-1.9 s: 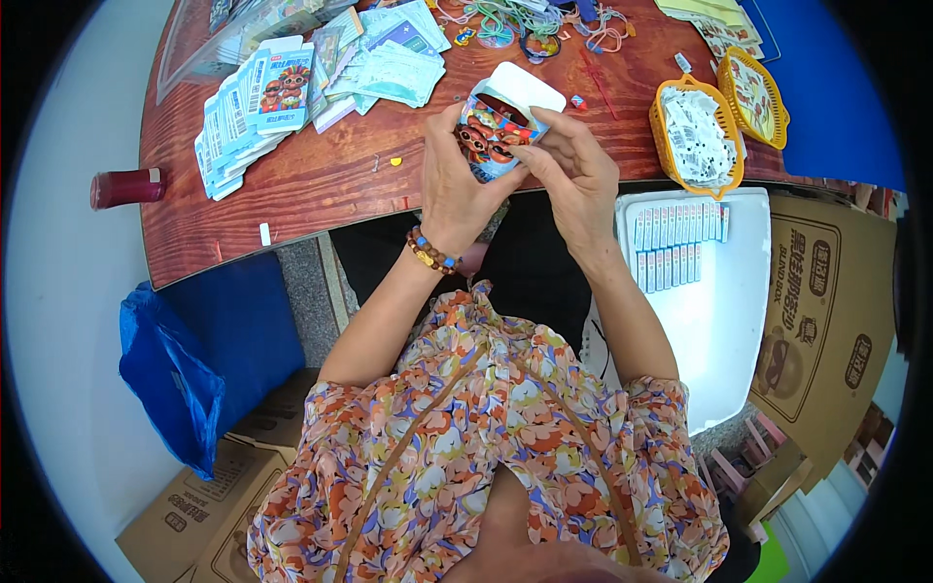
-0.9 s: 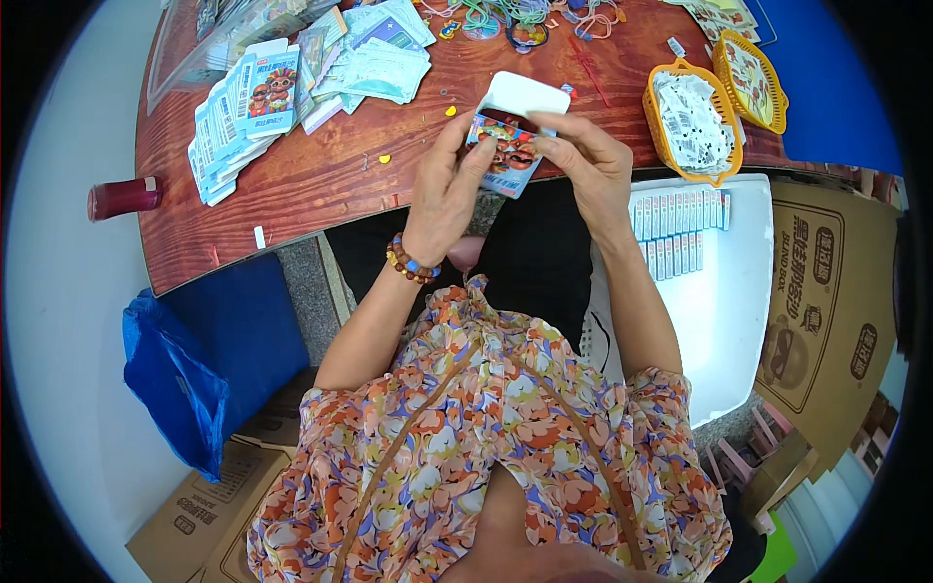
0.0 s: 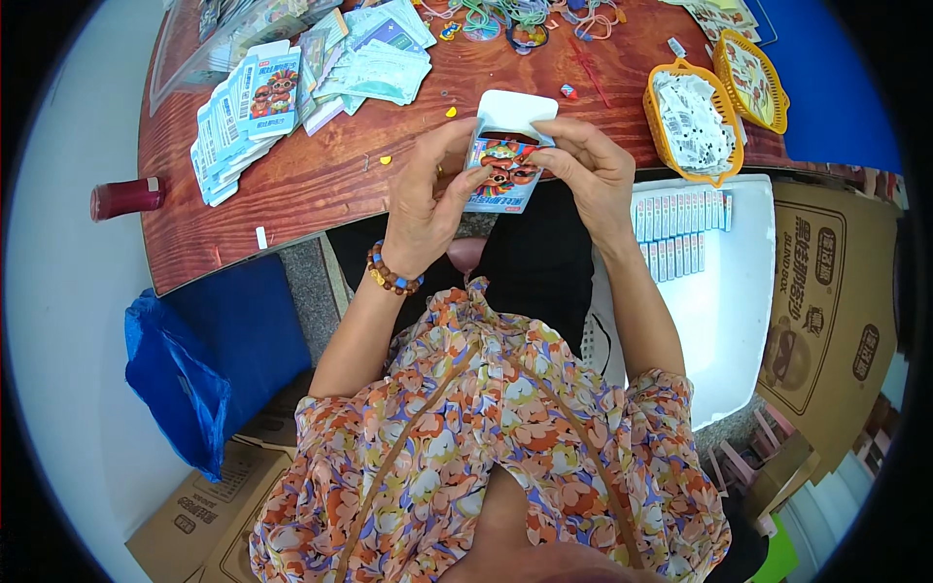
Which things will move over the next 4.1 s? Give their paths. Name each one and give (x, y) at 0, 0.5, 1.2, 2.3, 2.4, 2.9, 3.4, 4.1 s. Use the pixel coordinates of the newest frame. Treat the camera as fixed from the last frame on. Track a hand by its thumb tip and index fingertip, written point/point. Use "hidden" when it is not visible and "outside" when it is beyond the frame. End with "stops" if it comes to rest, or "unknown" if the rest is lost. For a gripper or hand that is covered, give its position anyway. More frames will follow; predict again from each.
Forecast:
blue cartoon-printed carton: (504, 166) (504, 176) (507, 199) (508, 199) (510, 196) (513, 208) (514, 216) (518, 204)
left hand: (485, 172)/(470, 121) (485, 178)/(485, 135) (491, 196)/(486, 149) (492, 191)/(483, 137) (494, 189)/(482, 132) (499, 204)/(500, 144) (499, 212)/(507, 153) (502, 196)/(505, 144)
right hand: (538, 159)/(532, 130) (532, 154)/(527, 122) (531, 163)/(513, 147) (539, 192)/(525, 159) (542, 191)/(530, 156) (556, 189)/(540, 166) (552, 202)/(532, 184) (547, 202)/(539, 168)

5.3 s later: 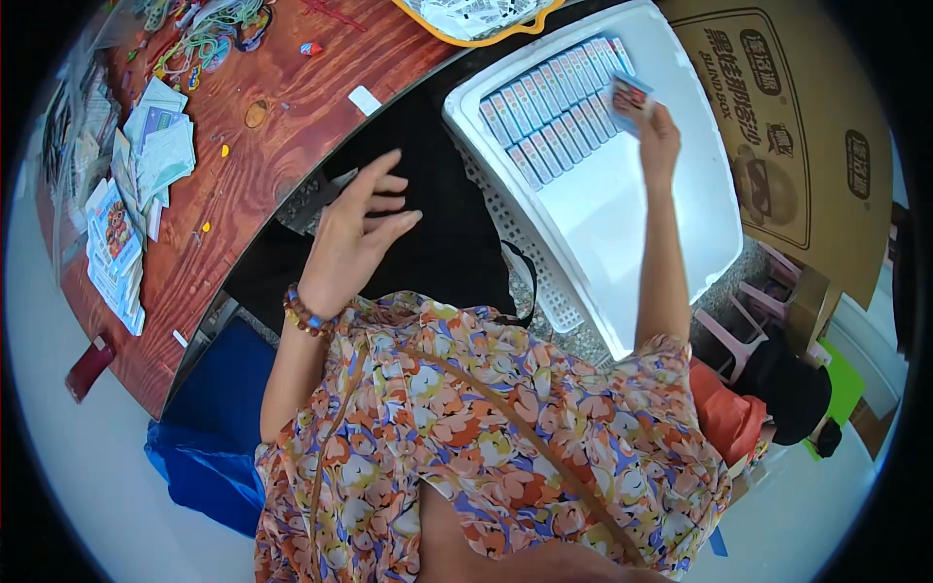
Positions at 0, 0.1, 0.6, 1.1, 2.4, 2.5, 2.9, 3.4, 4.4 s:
blue cartoon-printed carton: (630, 102) (645, 108) (624, 110) (630, 107) (620, 104) (618, 105) (609, 107) stops
blue cartoon-printed carton: (114, 229) (114, 229) (114, 229) (114, 229) (114, 229) (114, 229) (114, 229) (129, 214) (186, 199)
left hand: (415, 215)/(400, 156) (416, 228)/(407, 171) (375, 247)/(359, 190) (288, 254)/(275, 209) (276, 245)/(269, 202) (278, 242)/(271, 198) (240, 226)/(225, 198) (147, 221)/(107, 240) (229, 221)/(142, 198)
right hand: (628, 113)/(628, 104) (644, 112)/(651, 104) (634, 102)/(632, 92) (632, 103)/(632, 109) (623, 111)/(630, 121) (623, 112)/(628, 125) (632, 114)/(632, 129) (608, 114)/(601, 107) (192, 158)/(184, 155)

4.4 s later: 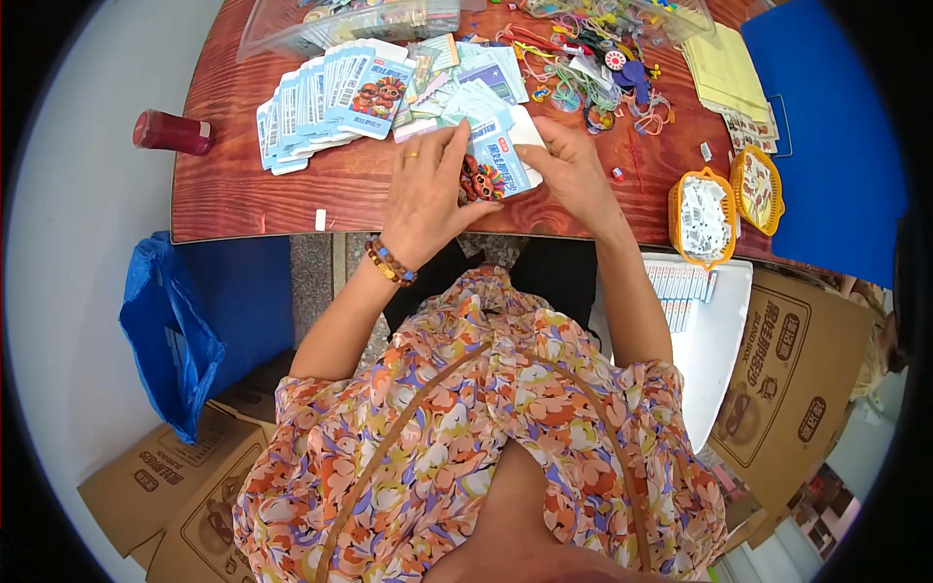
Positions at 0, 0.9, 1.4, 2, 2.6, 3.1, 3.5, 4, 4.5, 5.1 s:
blue cartoon-printed carton: (490, 165) (503, 156) (520, 202) (522, 227) (532, 239) (534, 243) (530, 245) (535, 244) (536, 237) (536, 230)
left hand: (489, 204)/(468, 125) (523, 183)/(481, 134) (512, 193)/(496, 152) (513, 219)/(506, 170) (519, 227)/(513, 175) (524, 231)/(516, 178) (525, 233)/(507, 180) (532, 233)/(531, 178) (529, 222)/(521, 177) (531, 222)/(530, 185)
right hand: (518, 150)/(504, 135) (535, 163)/(543, 126) (553, 175)/(543, 159) (555, 196)/(543, 187) (572, 189)/(552, 177) (566, 195)/(552, 182) (563, 205)/(549, 188) (565, 214)/(552, 191) (574, 211)/(562, 182) (560, 213)/(548, 186)

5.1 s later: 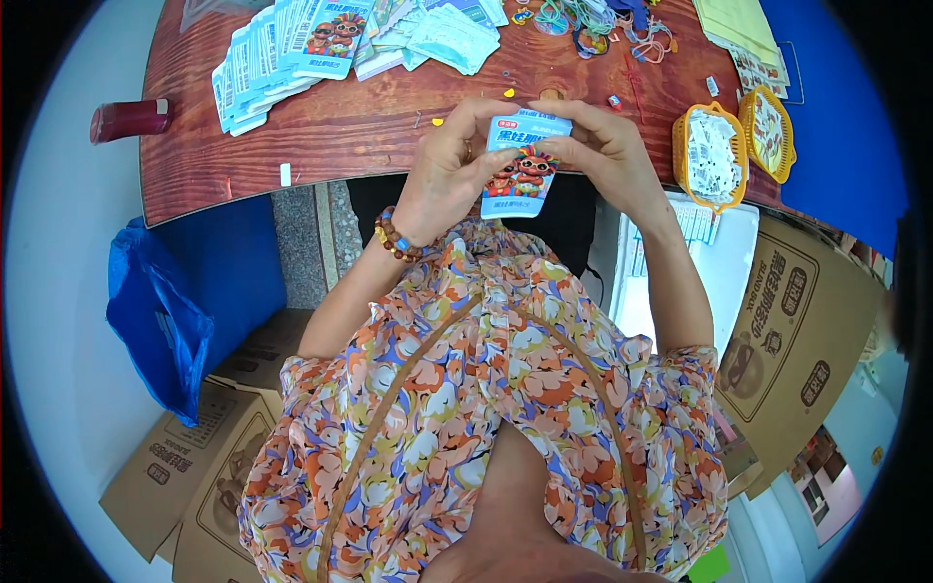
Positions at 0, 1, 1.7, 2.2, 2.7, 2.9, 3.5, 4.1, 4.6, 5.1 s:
blue cartoon-printed carton: (523, 165) (518, 201) (496, 216) (497, 222) (508, 204) (518, 198) (514, 198) (516, 134) (414, 108) (416, 103)
left hand: (517, 156)/(513, 114) (507, 148)/(526, 132) (504, 146)/(529, 152) (502, 149)/(526, 149) (496, 141)/(511, 123) (510, 145)/(519, 123) (511, 141)/(513, 138) (523, 169)/(468, 71) (442, 145)/(379, 90) (441, 140)/(380, 82)
right hand: (550, 144)/(535, 115) (577, 148)/(555, 129) (568, 182)/(545, 159) (570, 185)/(551, 167) (551, 183)/(544, 155) (560, 172)/(551, 149) (563, 164)/(552, 145) (523, 125)/(495, 122) (466, 63)/(490, 31) (500, 37)/(514, 37)

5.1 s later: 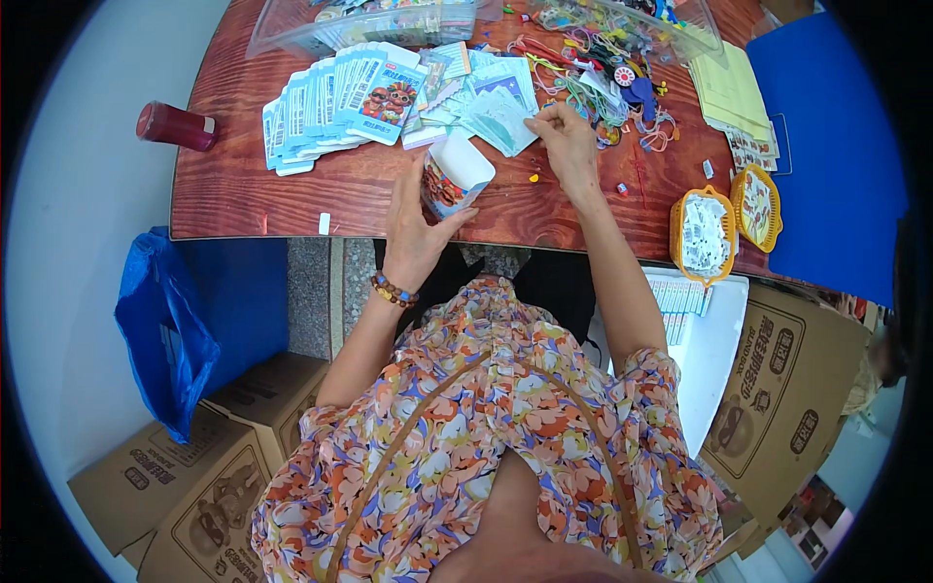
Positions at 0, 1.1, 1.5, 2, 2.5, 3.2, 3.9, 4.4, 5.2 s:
blue cartoon-printed carton: (453, 178) (485, 175) (503, 164) (523, 184) (537, 180) (533, 177) (551, 171) (550, 170) (575, 192)
pale green printed card: (503, 124) (536, 169) (526, 153) hidden hidden hidden hidden hidden hidden
small red and blue trinket: (621, 188) hidden hidden (621, 188) (574, 165) hidden hidden hidden hidden
round dark badge with cord: (606, 134) (606, 134) (606, 134) (606, 134) (606, 134) (630, 130) (581, 166) hidden hidden
left hand: (471, 213)/(424, 153) (475, 205)/(466, 136) (495, 203)/(476, 136) (517, 219)/(499, 153) (519, 209)/(512, 145) (521, 211)/(506, 147) (541, 203)/(526, 140) (546, 204)/(532, 144) (566, 227)/(561, 162)
right hand: (527, 123)/(539, 124) (555, 137)/(553, 135) (539, 134)/(526, 118) (624, 189)/(626, 180) (580, 172)/(582, 161) (625, 134)/(630, 131) (599, 162)/(589, 151) (586, 175)/(577, 153) (713, 223)/(712, 228)

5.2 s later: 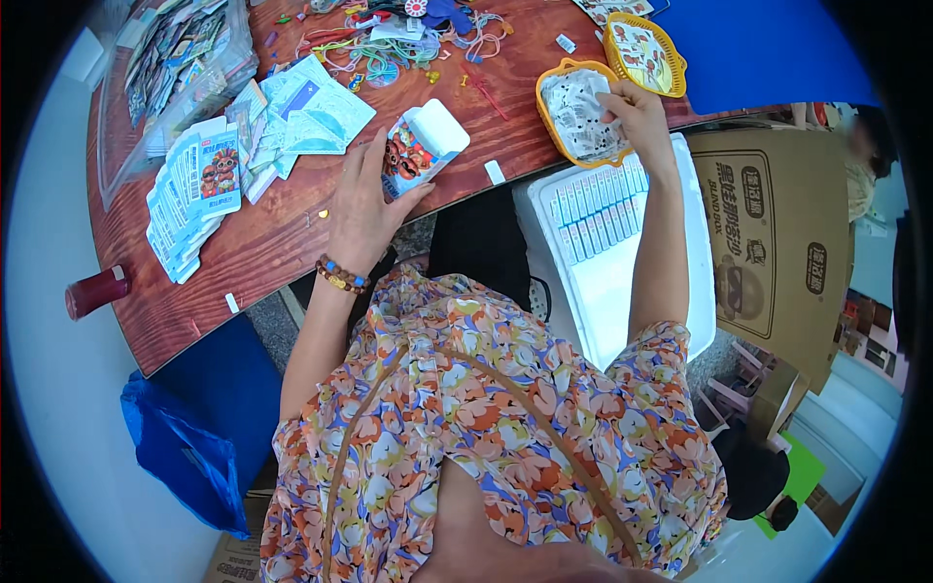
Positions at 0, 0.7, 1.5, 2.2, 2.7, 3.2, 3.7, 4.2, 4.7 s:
blue cartoon-printed carton: (417, 149) (468, 139) (428, 152) (417, 151) (393, 141) (390, 177) (385, 191) (396, 209) (400, 220)
small white packet: (605, 108) (497, 112) hidden hidden hidden hidden hidden hidden hidden
small cartoon sticker: hidden hidden (631, 45) (439, 126) hidden hidden hidden hidden hidden
left hand: (428, 187)/(386, 130) (465, 176)/(436, 114) (442, 187)/(401, 136) (430, 187)/(379, 135) (419, 170)/(358, 127) (372, 177)/(346, 146) (377, 191)/(360, 164) (388, 205)/(362, 175) (393, 214)/(354, 175)
right hand: (599, 96)/(601, 101) (497, 133)/(499, 135) (634, 57)/(640, 53) (457, 110)/(454, 109) (417, 154)/(418, 125) (415, 155)/(400, 136) (402, 161)/(389, 141) (403, 164)/(387, 158) (416, 178)/(401, 170)

